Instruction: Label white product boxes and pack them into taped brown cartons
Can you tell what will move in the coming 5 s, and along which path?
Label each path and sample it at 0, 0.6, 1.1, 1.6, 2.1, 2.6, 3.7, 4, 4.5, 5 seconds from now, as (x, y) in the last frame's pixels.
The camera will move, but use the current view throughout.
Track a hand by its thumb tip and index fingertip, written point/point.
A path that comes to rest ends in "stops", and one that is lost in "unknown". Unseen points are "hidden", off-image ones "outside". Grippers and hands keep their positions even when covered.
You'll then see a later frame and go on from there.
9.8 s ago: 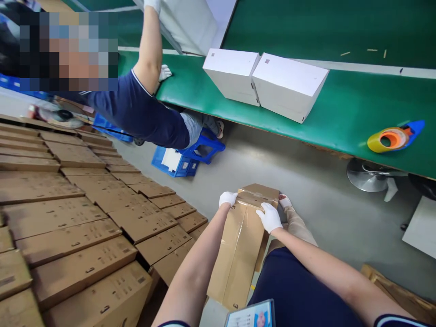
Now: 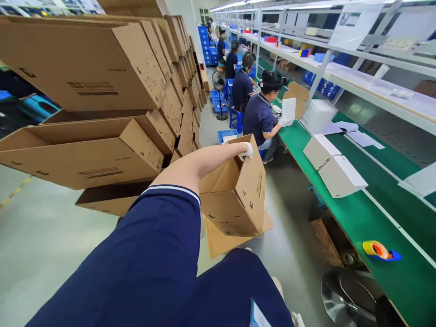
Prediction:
open brown carton: (232, 189) (241, 205) (268, 196) hidden hidden hidden hidden hidden hidden hidden
white product box: (342, 176) (342, 176) (342, 176) (347, 173) (378, 172) (427, 161) (361, 184) (360, 186) (356, 189) (355, 190)
white product box: (321, 151) (321, 151) (321, 151) (323, 150) (361, 181) (367, 186) stops
long barcode label strip: (422, 180) (422, 180) (422, 180) (422, 180) (422, 180) outside outside stops
barcode sticker: hidden hidden hidden hidden hidden outside (357, 178) (349, 177) (345, 179) (344, 179)
left hand: (253, 157)/(251, 157) (250, 218)/(248, 219) (266, 204)/(264, 205) (325, 145)/(337, 145) (367, 182)/(376, 176) outside (343, 175)/(339, 172) (344, 175)/(343, 172) stops

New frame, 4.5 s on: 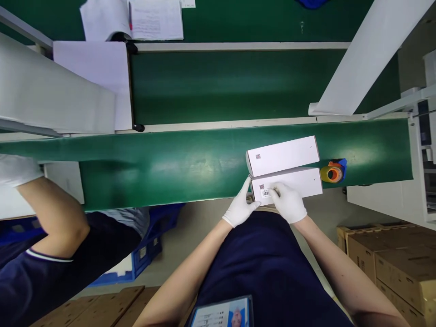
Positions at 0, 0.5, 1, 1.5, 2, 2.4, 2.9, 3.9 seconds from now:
long barcode label strip: (364, 55) (364, 55) (364, 55) outside outside outside (367, 20) (367, 20)
barcode sticker: hidden hidden hidden outside outside outside (275, 165) (264, 165)
left hand: (261, 203)/(249, 177) (261, 203)/(249, 177) (264, 203)/(249, 178) (293, 144)/(277, 111) outside outside (259, 165)/(245, 143) (257, 171)/(246, 147)
right hand: (272, 190)/(269, 189) (271, 190)/(270, 190) (255, 179)/(262, 162) (368, 148)/(358, 153) outside outside (282, 157)/(281, 161) (268, 158)/(266, 159)

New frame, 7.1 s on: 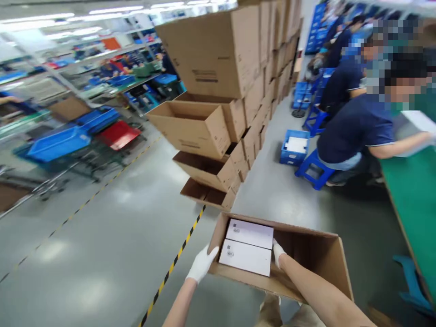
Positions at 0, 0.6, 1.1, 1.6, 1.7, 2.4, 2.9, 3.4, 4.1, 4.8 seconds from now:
open brown carton: (279, 259) (358, 268) hidden hidden hidden hidden hidden hidden hidden hidden
white product box: hidden (400, 144) (400, 144) (400, 144) (400, 144) (400, 144) outside outside outside outside

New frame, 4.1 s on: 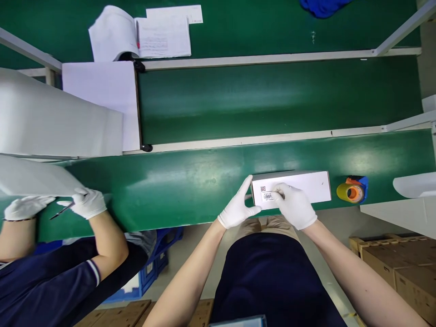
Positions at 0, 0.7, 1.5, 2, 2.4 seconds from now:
left hand: (262, 208)/(252, 175) (262, 207)/(252, 175) (264, 206)/(253, 177) (268, 185)/(253, 161) outside
right hand: (275, 193)/(272, 191) (274, 193)/(272, 192) (249, 174)/(253, 165) (373, 189)/(368, 183) outside

